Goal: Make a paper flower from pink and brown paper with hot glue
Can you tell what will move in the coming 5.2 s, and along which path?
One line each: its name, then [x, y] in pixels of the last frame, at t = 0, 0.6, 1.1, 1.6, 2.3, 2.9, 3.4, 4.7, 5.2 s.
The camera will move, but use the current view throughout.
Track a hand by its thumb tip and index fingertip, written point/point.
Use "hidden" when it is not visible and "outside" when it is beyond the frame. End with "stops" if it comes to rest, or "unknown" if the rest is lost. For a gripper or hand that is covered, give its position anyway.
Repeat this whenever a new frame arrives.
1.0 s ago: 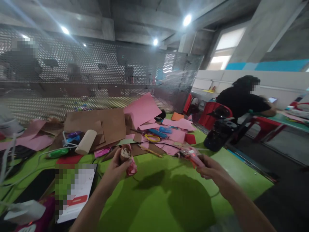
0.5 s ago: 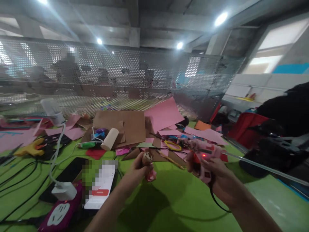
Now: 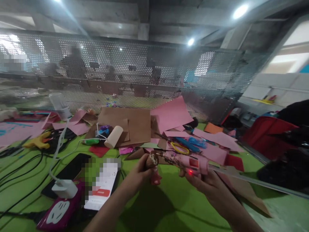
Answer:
brown paper cone: [152, 160] [159, 171] [166, 178] [165, 177] [156, 165] [157, 164] [156, 165] [156, 164] [154, 163]
pink hot glue gun: [188, 162] [189, 160] [186, 162] [190, 163] [196, 165] [189, 170] [187, 170] stops
left hand: [157, 170]/[156, 158] [161, 178]/[162, 168] [161, 186]/[165, 176] [160, 185]/[165, 175] [166, 173]/[161, 167] [165, 173]/[161, 168] [165, 173]/[161, 166] [162, 174]/[159, 167] [156, 171]/[157, 162]
right hand: [183, 172]/[174, 166] [176, 167]/[179, 168] [173, 172]/[174, 170] unknown

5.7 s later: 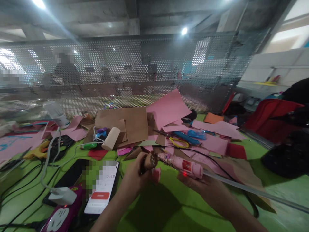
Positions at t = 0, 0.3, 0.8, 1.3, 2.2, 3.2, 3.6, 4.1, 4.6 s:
brown paper cone: [150, 162] [150, 161] [149, 161] [147, 160] [147, 159] [145, 161] stops
pink hot glue gun: [182, 165] [182, 164] [181, 165] [181, 165] [180, 166] [179, 169] [180, 171] [179, 173] [180, 170]
left hand: [151, 169]/[153, 159] [152, 169]/[153, 160] [150, 168]/[152, 157] [148, 166]/[150, 156] [147, 166]/[150, 157] [144, 167]/[148, 157] [142, 167]/[146, 158] [139, 168]/[146, 157] [143, 166]/[147, 158]
right hand: [175, 172]/[169, 164] [174, 174]/[169, 163] [173, 173]/[167, 163] [174, 176]/[168, 163] [175, 176]/[167, 161] [174, 181]/[166, 168] [174, 183]/[164, 170] [175, 186]/[164, 174] [175, 182]/[165, 166]

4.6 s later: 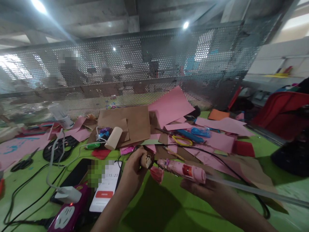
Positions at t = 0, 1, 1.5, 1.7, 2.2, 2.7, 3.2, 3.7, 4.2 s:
brown paper cone: [146, 161] [146, 160] [149, 162] [151, 164] [152, 164] [153, 165] [153, 165] [151, 162] [149, 160]
left hand: [146, 166]/[150, 158] [144, 166]/[149, 156] [149, 169]/[153, 162] [152, 169]/[157, 161] [155, 171]/[157, 163] [160, 175]/[158, 164] [161, 173]/[159, 164] [157, 171]/[157, 161] [153, 169]/[154, 161]

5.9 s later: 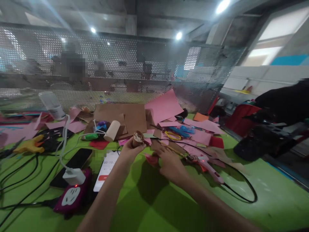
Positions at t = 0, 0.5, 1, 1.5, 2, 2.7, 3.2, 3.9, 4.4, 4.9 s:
brown paper cone: [138, 139] [142, 141] [144, 143] [146, 147] [148, 148] [148, 148] [150, 149] [153, 151] stops
pink rolled paper flower: [152, 160] [156, 144] [154, 143] [155, 146] [156, 146] [157, 146] [162, 146] [165, 144] [164, 146] [161, 148]
left hand: [148, 145]/[145, 142] [154, 145]/[151, 144] [158, 149]/[154, 145] [161, 150]/[156, 145] [161, 152]/[156, 146] [162, 152]/[157, 146] [162, 152]/[160, 143] [159, 154]/[158, 147] [163, 156]/[161, 147] [160, 152]/[157, 145]
right hand: [157, 166]/[152, 156] [159, 146]/[159, 146] [158, 149]/[158, 142] [162, 151]/[158, 145] [160, 153]/[157, 144] [158, 154]/[156, 143] [164, 149]/[163, 146] [162, 147]/[165, 147] [162, 148]/[164, 148] [161, 151]/[163, 149]

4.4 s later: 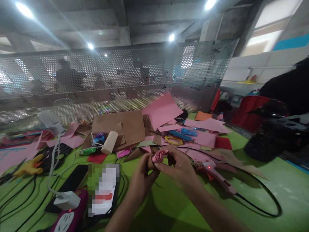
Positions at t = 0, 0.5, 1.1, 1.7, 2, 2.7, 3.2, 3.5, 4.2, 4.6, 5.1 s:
pink rolled paper flower: [159, 156] [158, 158] [154, 160] [153, 163] [149, 159] [149, 160] [150, 159] [151, 158] [150, 158] [150, 157] [153, 158]
left hand: [160, 167]/[158, 157] [156, 164]/[155, 155] [153, 156]/[157, 155] [152, 156]/[159, 160] unknown
right hand: [157, 160]/[159, 160] [156, 163]/[159, 161] [152, 167]/[153, 162] [153, 168]/[151, 164] [153, 168]/[152, 157] [157, 166]/[155, 167] [157, 167]/[154, 169] [156, 167]/[156, 172] [158, 166]/[154, 172] [158, 167]/[156, 169] [158, 163]/[157, 165]

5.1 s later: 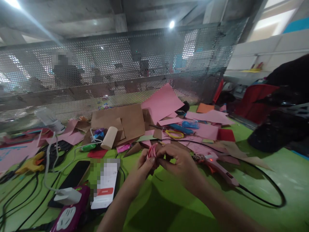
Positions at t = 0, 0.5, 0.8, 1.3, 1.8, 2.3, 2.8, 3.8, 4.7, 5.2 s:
brown paper cone: hidden [149, 161] [150, 164] [150, 168] [150, 172] [150, 179] [148, 183] hidden [148, 180] [148, 182]
pink rolled paper flower: [153, 153] [156, 158] [159, 164] [157, 161] [154, 159] [157, 166] [155, 173] [158, 162] [156, 166] [157, 167]
left hand: [156, 155]/[156, 153] [158, 163]/[154, 158] [159, 168]/[154, 161] [162, 165]/[159, 162] [156, 159]/[158, 154] [155, 162]/[158, 170] [154, 167]/[156, 176] [159, 165]/[160, 158] [152, 158]/[158, 172] [152, 158]/[156, 174]
right hand: [159, 158]/[157, 160] [162, 161]/[159, 160] [163, 166]/[166, 160] [164, 159]/[162, 156] [160, 161]/[160, 162] [160, 168]/[165, 169] [162, 172]/[161, 176] [167, 164]/[166, 164] [163, 166]/[163, 171] [162, 172]/[162, 175]

